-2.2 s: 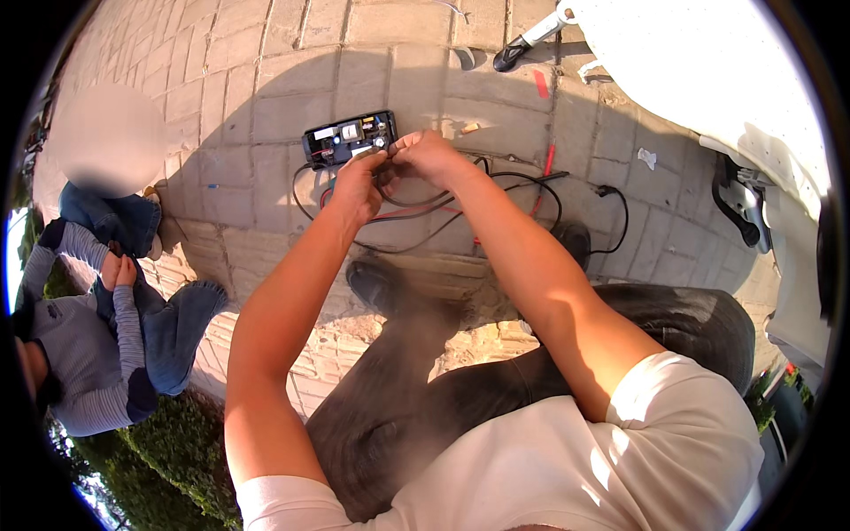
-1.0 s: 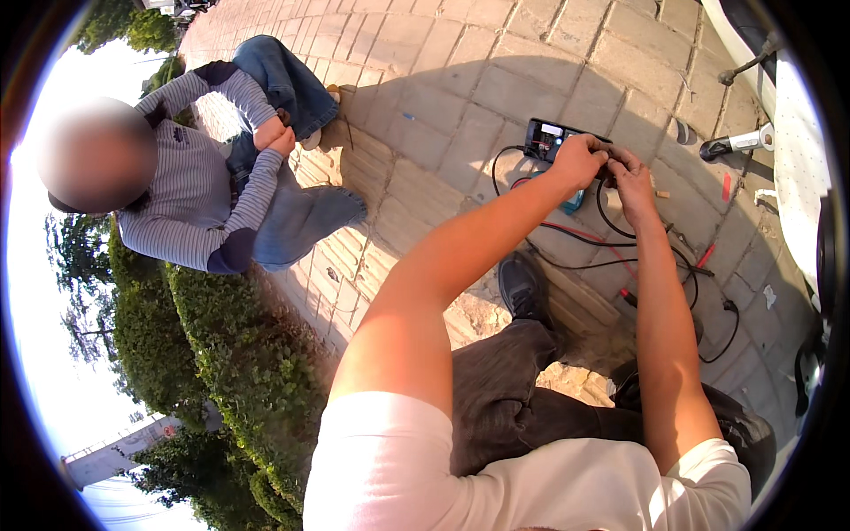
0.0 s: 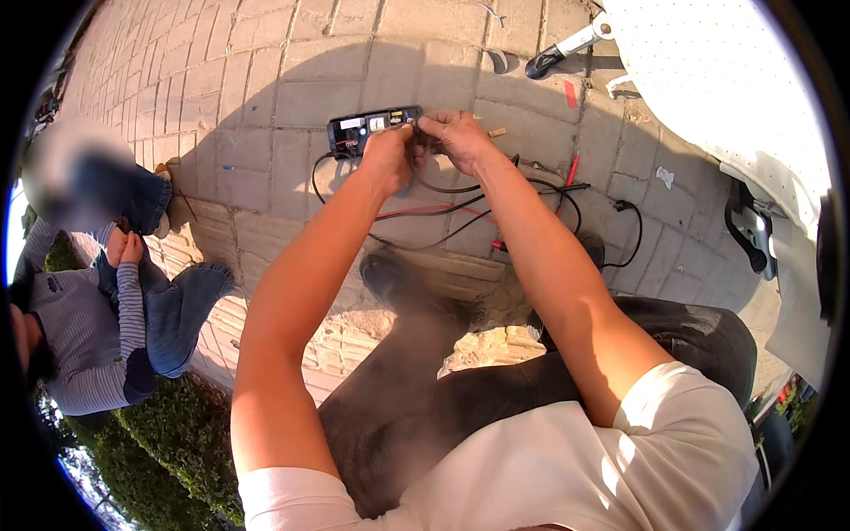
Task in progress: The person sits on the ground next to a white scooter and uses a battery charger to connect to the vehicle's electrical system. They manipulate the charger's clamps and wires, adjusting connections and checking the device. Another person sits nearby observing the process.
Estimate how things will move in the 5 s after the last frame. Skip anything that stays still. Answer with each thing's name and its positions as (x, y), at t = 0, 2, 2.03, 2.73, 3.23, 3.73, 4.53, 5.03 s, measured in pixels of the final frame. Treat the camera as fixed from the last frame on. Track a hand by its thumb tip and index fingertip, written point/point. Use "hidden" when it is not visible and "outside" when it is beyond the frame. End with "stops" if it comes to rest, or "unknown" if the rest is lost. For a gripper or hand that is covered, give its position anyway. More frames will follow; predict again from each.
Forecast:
black charger cable: (446, 190) (464, 185) (465, 185) (464, 181) (468, 179) (460, 188) (451, 190) (443, 196)
left hand: (409, 124)/(419, 127) (434, 123)/(428, 127) (435, 123)/(430, 128) (436, 120)/(440, 131) (440, 121)/(442, 130) (433, 123)/(437, 141) (420, 140)/(427, 136) (425, 143)/(432, 143)
right hand: (419, 119)/(416, 126) (441, 118)/(435, 123) (442, 118)/(437, 124) (447, 123)/(444, 124) (448, 135)/(443, 135) (445, 138)/(453, 141) (446, 124)/(444, 131) (433, 132)/(436, 135)

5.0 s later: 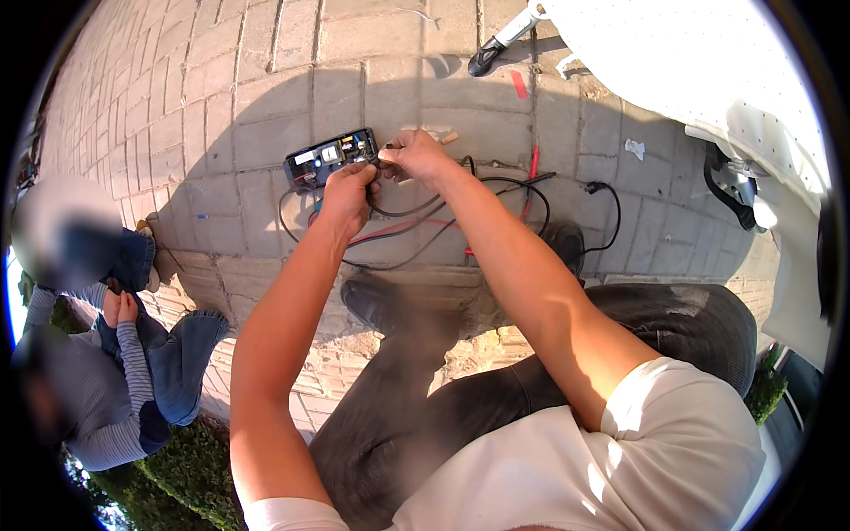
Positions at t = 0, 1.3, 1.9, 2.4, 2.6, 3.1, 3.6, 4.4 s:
black charger cable: (401, 214) (407, 211) (405, 212) (402, 215) (405, 213) (399, 186) (392, 186) (474, 145)
left hand: (372, 165)/(379, 164) (382, 158)/(368, 153) (364, 154)/(364, 160) (373, 159)/(376, 165) (371, 162)/(376, 166) (335, 138)/(351, 135) (338, 151)/(344, 151) (273, 253)/(269, 243)
right hand: (378, 152)/(382, 154) (387, 151)/(386, 153) (393, 143)/(389, 145) (384, 153)/(389, 156) (393, 143)/(397, 146) (358, 133)/(361, 131) (351, 145)/(349, 146) (385, 158)/(395, 148)

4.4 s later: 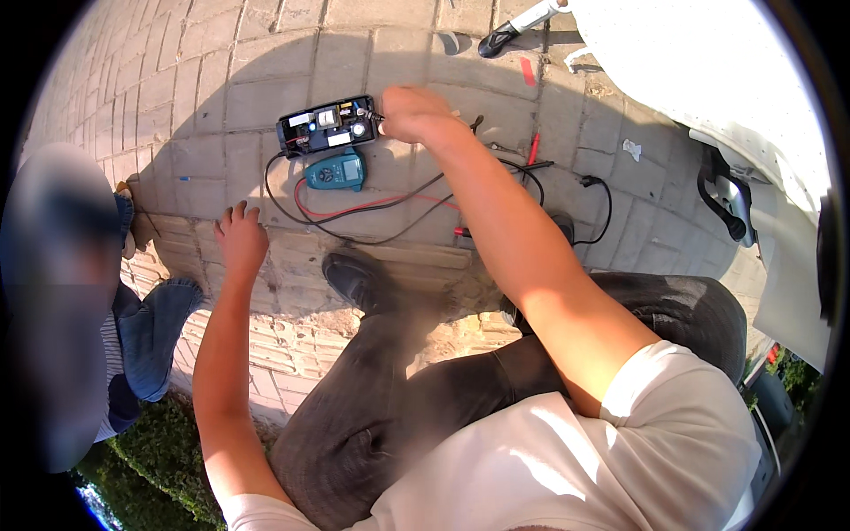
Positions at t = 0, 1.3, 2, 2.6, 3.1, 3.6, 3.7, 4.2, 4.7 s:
left hand: (256, 220)/(253, 209) (370, 122)/(372, 110) (379, 122)/(373, 108) (375, 123)/(371, 113) (376, 120)/(367, 113) (365, 123)/(359, 110) (361, 125)/(357, 110) (361, 118)/(352, 108) (360, 126)/(361, 108)

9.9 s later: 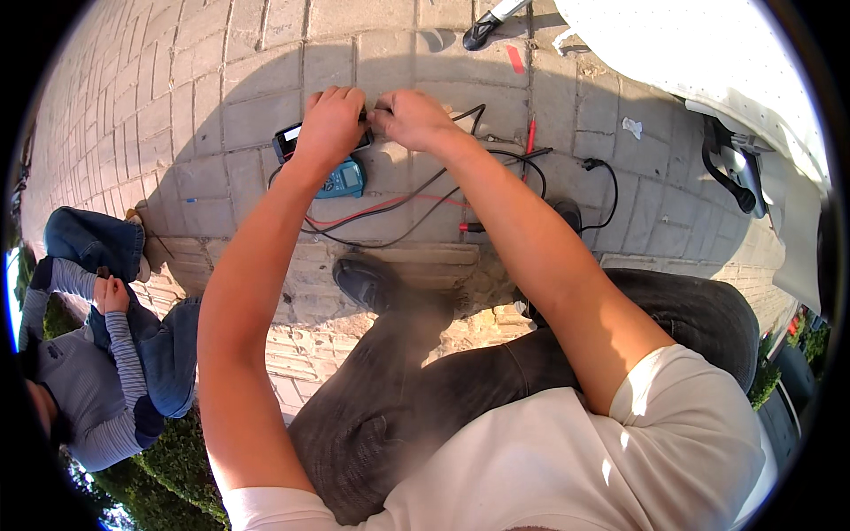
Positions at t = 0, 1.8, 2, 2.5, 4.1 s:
open black battery charger: (294, 138) (295, 135) (340, 133) stops
left hand: (365, 120)/(358, 107) (364, 121)/(360, 100) (345, 119)/(342, 95) (361, 116)/(357, 102) (365, 109)/(362, 92)
right hand: (373, 120)/(382, 122) (376, 114)/(385, 118) (387, 106)/(392, 105) (379, 108)/(384, 102) (373, 104)/(372, 97)

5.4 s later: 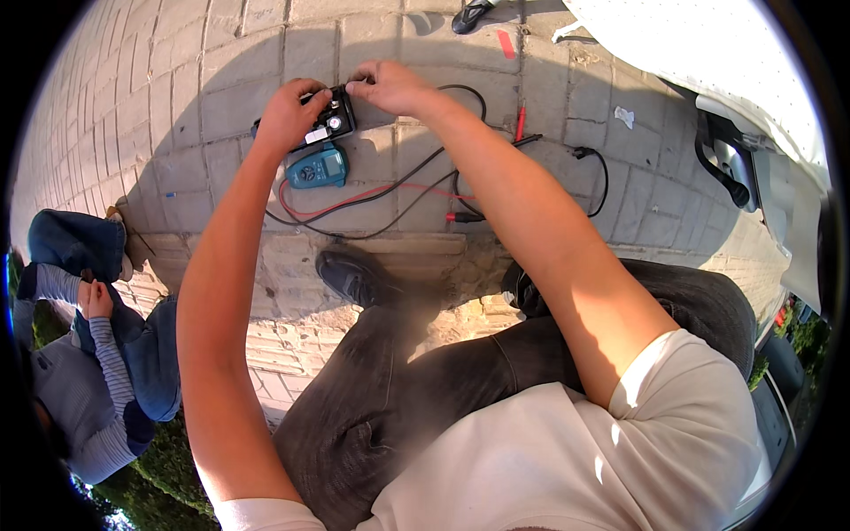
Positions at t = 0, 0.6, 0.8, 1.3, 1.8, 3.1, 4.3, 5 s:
open black battery charger: (320, 123) (324, 123) (328, 120) (330, 121) (325, 119) (306, 122) (299, 126) (299, 126)
black charger cable: (479, 97) (478, 96) (480, 95) (477, 94) (476, 93) (476, 94) (463, 92) (474, 91)
left hand: (328, 94)/(322, 93) (328, 98)/(320, 94) (330, 98)/(327, 91) (331, 112)/(331, 97) (322, 114)/(325, 94) (297, 139)/(291, 111) (333, 210)/(331, 205) (456, 213)/(451, 192)
right hand: (348, 89)/(353, 85) (350, 98)/(354, 90) (350, 96)/(351, 87) (350, 95)/(358, 88) (352, 93)/(363, 88) (343, 110)/(339, 101) (501, 116)/(486, 113) (465, 187)/(437, 163)

